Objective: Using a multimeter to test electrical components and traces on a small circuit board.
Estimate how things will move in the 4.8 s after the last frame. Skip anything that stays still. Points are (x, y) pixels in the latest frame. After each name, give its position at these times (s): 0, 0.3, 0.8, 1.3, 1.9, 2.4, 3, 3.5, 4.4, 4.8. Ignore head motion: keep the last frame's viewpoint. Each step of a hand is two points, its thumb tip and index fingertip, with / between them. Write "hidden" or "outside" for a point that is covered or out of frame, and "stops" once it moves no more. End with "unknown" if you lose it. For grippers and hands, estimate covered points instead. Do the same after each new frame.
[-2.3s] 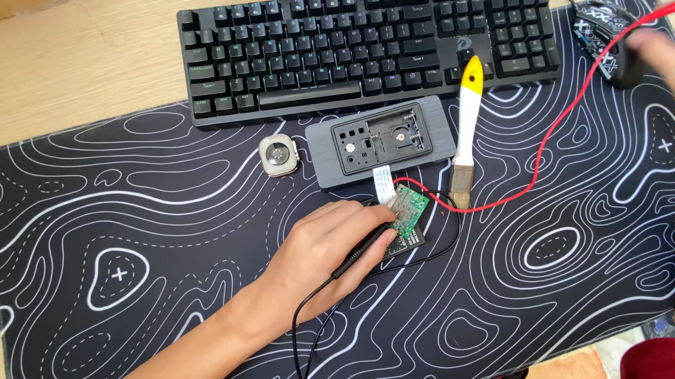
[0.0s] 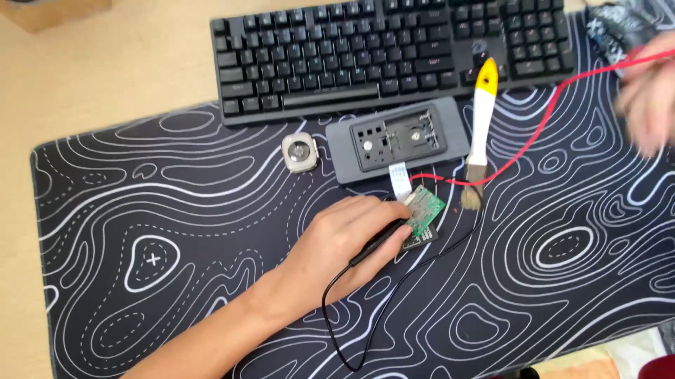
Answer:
red multimeter probe: (656, 58) (493, 211) (485, 202) (485, 197) (489, 197) (484, 204) (477, 203) (485, 197) stops
right hand: outside/(618, 68) (521, 202)/(456, 216) (453, 218)/(431, 209) (454, 211)/(435, 199) (457, 210)/(438, 197) (450, 215)/(435, 203) (442, 217)/(431, 204) (449, 208)/(438, 199) (450, 205)/(445, 193) (454, 212)/(449, 204)

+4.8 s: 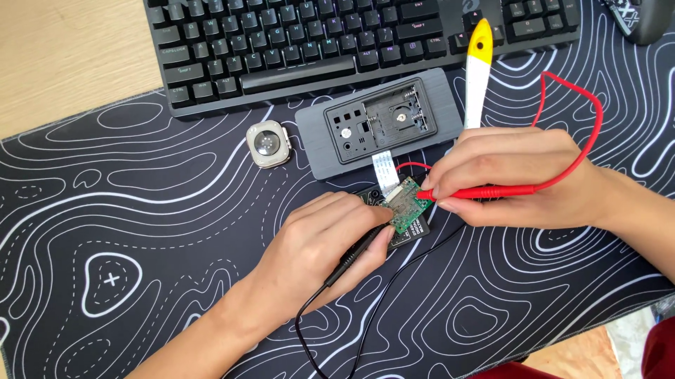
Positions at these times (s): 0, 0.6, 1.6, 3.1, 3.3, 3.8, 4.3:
red multimeter probe: (477, 193) (480, 177) (461, 170) (452, 162) (449, 169) (451, 173) (448, 175)
right hand: (442, 211)/(436, 202) (448, 200)/(443, 184) (454, 190)/(448, 182) (444, 177)/(445, 191) (444, 188)/(431, 187) (452, 195)/(423, 174) (451, 194)/(420, 176)

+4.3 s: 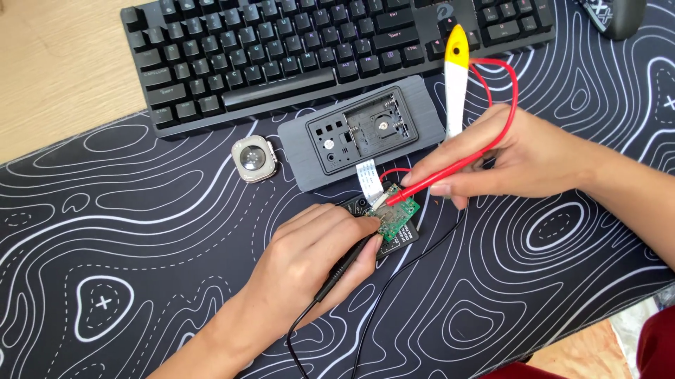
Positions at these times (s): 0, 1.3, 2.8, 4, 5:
red multimeter probe: (432, 179) (435, 175) (432, 180) (447, 203) (446, 207)
right hand: (437, 197)/(405, 181) (445, 188)/(411, 180) (443, 195)/(407, 184) (419, 218)/(404, 209) (412, 222)/(403, 208)

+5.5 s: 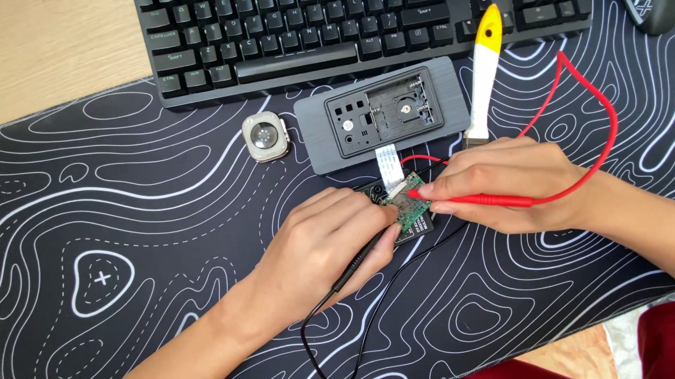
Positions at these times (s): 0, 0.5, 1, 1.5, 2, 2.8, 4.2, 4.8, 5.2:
red multimeter probe: (475, 199) (475, 208) (486, 206) (487, 217) stops
left hand: (397, 225)/(392, 223) (398, 225)/(392, 223) (398, 223)/(390, 223) (398, 223)/(391, 224) (401, 225)/(393, 223) (395, 217)/(382, 225) (390, 224)/(376, 233) (395, 223)/(387, 223) (397, 221)/(390, 224)
right hand: (435, 213)/(425, 196) (440, 218)/(432, 204) (444, 212)/(444, 207) (439, 208)/(430, 202) (437, 214)/(440, 210) (438, 208)/(431, 199) (437, 208)/(435, 204) stops

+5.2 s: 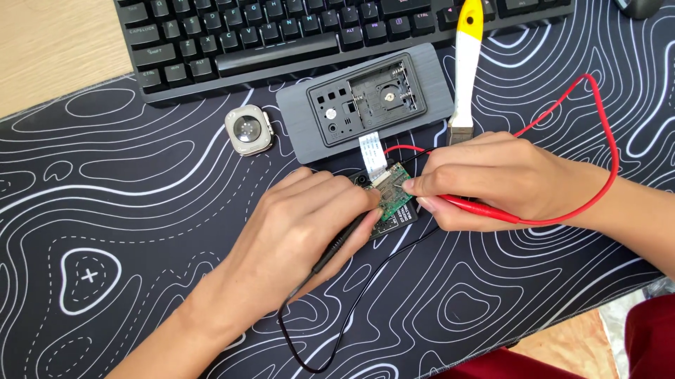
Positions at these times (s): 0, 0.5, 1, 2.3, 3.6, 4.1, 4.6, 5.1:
black multimeter probe: (340, 242) (345, 241) (349, 242) (321, 240) (330, 233) (340, 229) (347, 225) (339, 230)
left hand: (379, 210)/(372, 214) (386, 207)/(381, 205) (386, 203)/(376, 204) (364, 217)/(362, 209) (374, 215)/(378, 203) (379, 210)/(381, 200) (386, 207)/(385, 194) (381, 210)/(375, 205)

